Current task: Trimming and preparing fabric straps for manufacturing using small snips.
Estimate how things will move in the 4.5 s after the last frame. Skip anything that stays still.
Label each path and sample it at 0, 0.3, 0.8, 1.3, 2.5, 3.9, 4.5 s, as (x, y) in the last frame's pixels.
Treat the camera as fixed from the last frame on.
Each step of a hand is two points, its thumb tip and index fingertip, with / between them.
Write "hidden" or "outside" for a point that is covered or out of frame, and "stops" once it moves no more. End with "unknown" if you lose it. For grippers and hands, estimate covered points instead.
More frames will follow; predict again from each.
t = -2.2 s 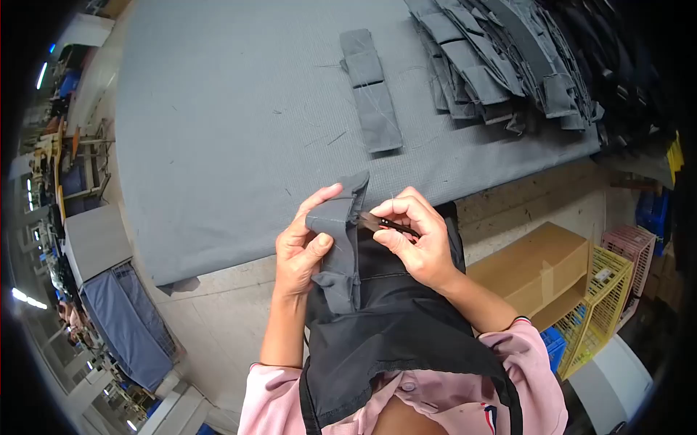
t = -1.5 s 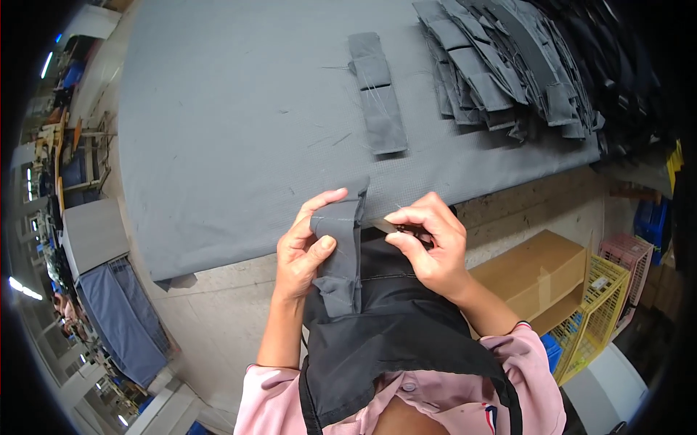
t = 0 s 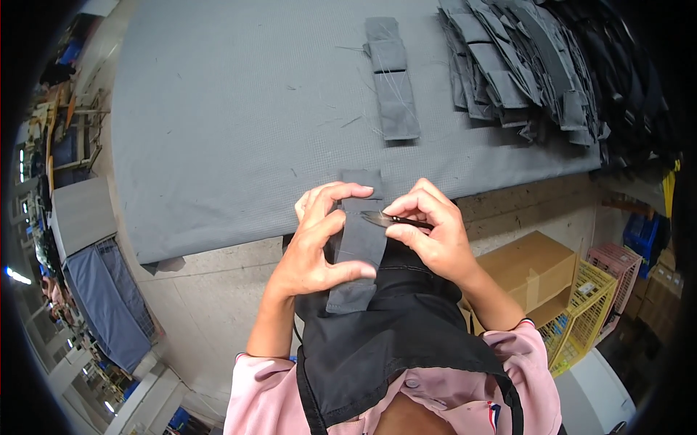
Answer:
gray fabric strap: (358, 239) (357, 238) (357, 214) (347, 187) (276, 187) (339, 182) (348, 190)
black thread snips with orange cord: (390, 221) (390, 243) (501, 201) (478, 193) (526, 189) (373, 227) (413, 174)
left hand: (377, 269)/(336, 239) (342, 193)/(350, 206) (374, 240)/(336, 205) (350, 206)/(310, 185) (242, 176)/(253, 149) (316, 134)/(317, 147) (347, 182)/(339, 181)
right hand: (389, 227)/(392, 215) (355, 251)/(372, 218) (477, 187)/(476, 195) (449, 189)/(459, 190) (515, 176)/(514, 187) (373, 214)/(345, 201) (394, 175)/(406, 149)

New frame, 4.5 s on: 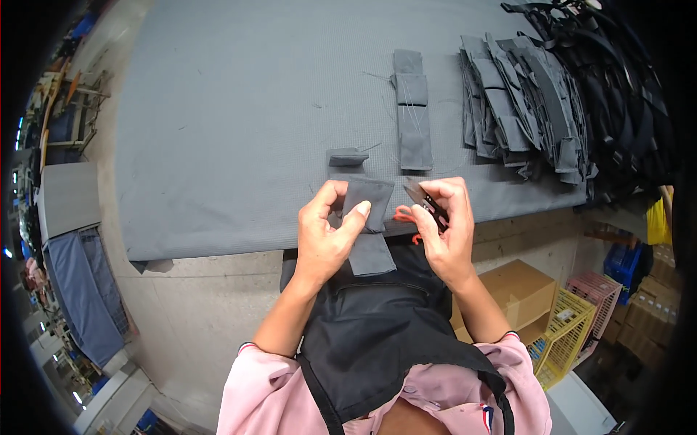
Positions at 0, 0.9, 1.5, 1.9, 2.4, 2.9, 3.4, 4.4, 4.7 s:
black thread snips with orange cord: (428, 203) (417, 192) (401, 172) (416, 225) (403, 225) (408, 224) (404, 231) (388, 236) (383, 235)
left hand: (366, 205)/(358, 203) (369, 198)/(357, 199) (361, 183)/(368, 188) (359, 181)/(367, 185) (359, 182)/(366, 185) (365, 186)/(355, 208) (368, 190)/(353, 211) (368, 189)/(367, 207) (367, 194)/(367, 206)
right hand: (411, 203)/(425, 181) (402, 201)/(407, 177) (385, 173)/(396, 154) (409, 229)/(416, 211) (403, 230)/(408, 215) (408, 233)/(413, 218) (400, 238)/(404, 227) (393, 245)/(392, 225) (388, 242)/(388, 224)

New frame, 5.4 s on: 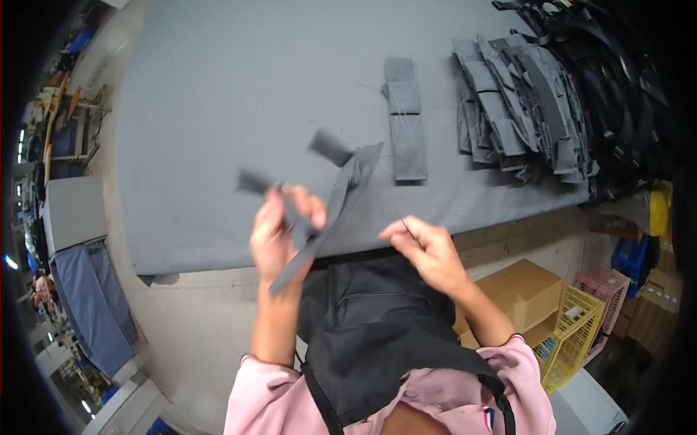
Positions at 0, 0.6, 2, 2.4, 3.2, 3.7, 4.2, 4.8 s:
gray fabric strap: (325, 212) (158, 156) (164, 175) stops
gray fabric strap: (405, 119) (399, 116) (380, 150) (382, 180) (363, 220) (366, 228) (357, 238) (362, 235)
black thread snips with orange cord: (412, 236) (416, 133) (407, 155) (415, 156) (391, 210) (389, 209) (385, 234) (406, 243)
left hand: (267, 194)/(287, 205) (178, 182)/(174, 166) (385, 175)/(362, 129) (365, 165)/(368, 146) (347, 168)/(362, 198) (351, 174)/(367, 205) (353, 178)/(366, 211) (352, 181)/(366, 207)
right hand: (391, 236)/(386, 235) (392, 144)/(412, 123) (381, 164)/(389, 144) (407, 171)/(395, 147) (398, 216)/(395, 195) (399, 220)/(395, 202) (394, 239)/(392, 226) (389, 249)/(385, 225)

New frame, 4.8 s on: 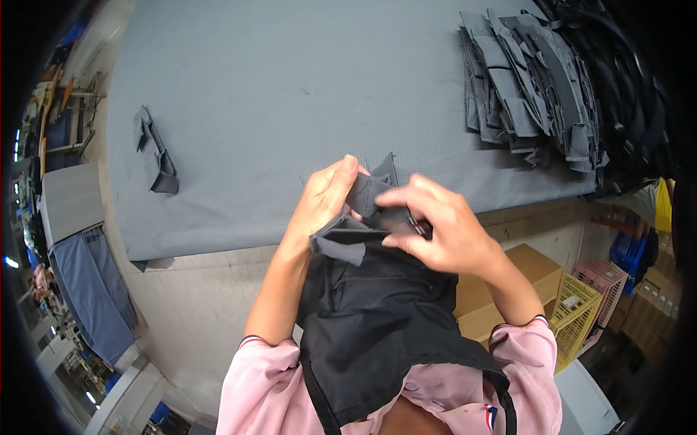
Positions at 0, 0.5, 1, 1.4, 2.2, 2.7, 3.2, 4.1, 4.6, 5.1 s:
gray fabric strap: (364, 212) (384, 182) (376, 169) (382, 176) (354, 163) (337, 165) (334, 163) (336, 163) stops
black thread snips with orange cord: (412, 223) (429, 193) (410, 210) (405, 214) (403, 235) (389, 235) (378, 234) (401, 227) (377, 205) (381, 211)
left hand: (354, 153)/(369, 183) (375, 221)/(368, 172) (375, 211)/(356, 158) (375, 224)/(369, 171) (339, 161)/(370, 152) (304, 156)/(348, 139) (304, 157)/(345, 138) (312, 163)/(346, 142) (315, 170)/(349, 149) (322, 171)/(357, 155)
right hand: (393, 228)/(388, 202) (415, 183)/(401, 176) (419, 222)/(411, 199) (419, 222)/(413, 205) (377, 237)/(378, 226) (385, 237)/(394, 219) (379, 240)/(383, 222) (391, 231)/(401, 217) (377, 211)/(381, 193) (375, 218)/(383, 202)

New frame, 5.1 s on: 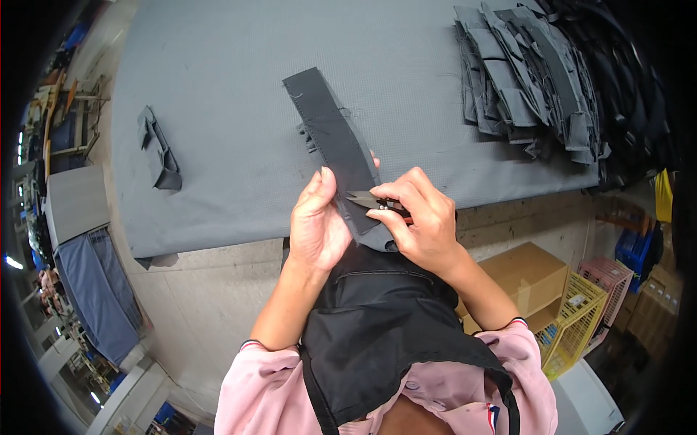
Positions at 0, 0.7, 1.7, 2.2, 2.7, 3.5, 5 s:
gray fabric strap: (339, 156) (338, 162) (337, 163) (342, 167) (353, 181) (368, 183) (372, 177)
black thread snips with orange cord: (379, 203) (373, 209) (397, 200) (408, 212) (403, 209) (370, 219) (385, 219)
left hand: (320, 164)/(355, 149) (320, 167)/(350, 152) (314, 167)/(341, 154) (320, 167)/(345, 162) (357, 189)/(392, 168) (354, 187)/(392, 175) (356, 189)/(380, 191)
right hand: (374, 211)/(381, 194) (380, 212)/(383, 200) (386, 205)/(397, 187) (395, 211)/(403, 197) (376, 206)/(381, 198) (373, 221)/(372, 204) (366, 228)/(359, 189)

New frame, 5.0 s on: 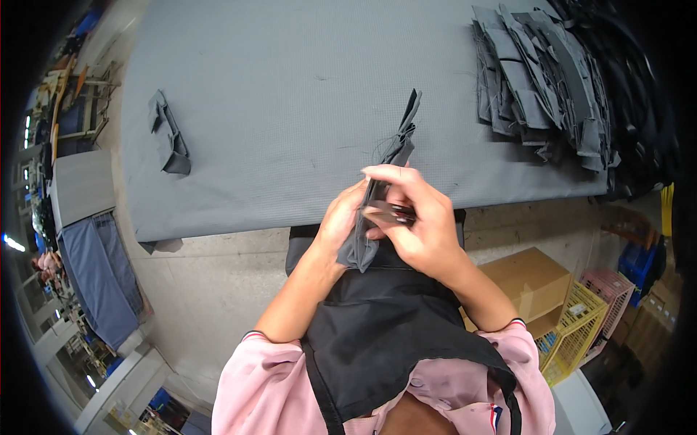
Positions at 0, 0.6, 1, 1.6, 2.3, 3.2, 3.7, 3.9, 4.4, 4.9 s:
gray fabric strap: (383, 170) (382, 186) (382, 190) (385, 183) (393, 193) (398, 192) (398, 191) (399, 189) (373, 205) (365, 194)
black thread snips with orange cord: (395, 212) (406, 210) (407, 220) (397, 203) (395, 212) (402, 221) (393, 219) (407, 218) (412, 214) (416, 187)
left hand: (367, 181)/(391, 184) (351, 182)/(391, 198) (347, 193)/(397, 203) (372, 222)/(373, 197) (371, 221)/(391, 208) (371, 217)/(393, 210) (371, 220)/(390, 215) (373, 219)/(392, 207) (370, 194)/(352, 159) (383, 197)/(348, 148)
right hand: (375, 221)/(371, 180) (395, 213)/(377, 168) (392, 202)/(391, 187) (397, 200)/(395, 192) (401, 221)/(398, 197) (402, 225)/(407, 210) (396, 225)/(400, 209) (396, 224)/(399, 207) (388, 222)/(396, 201) (412, 195)/(417, 171)

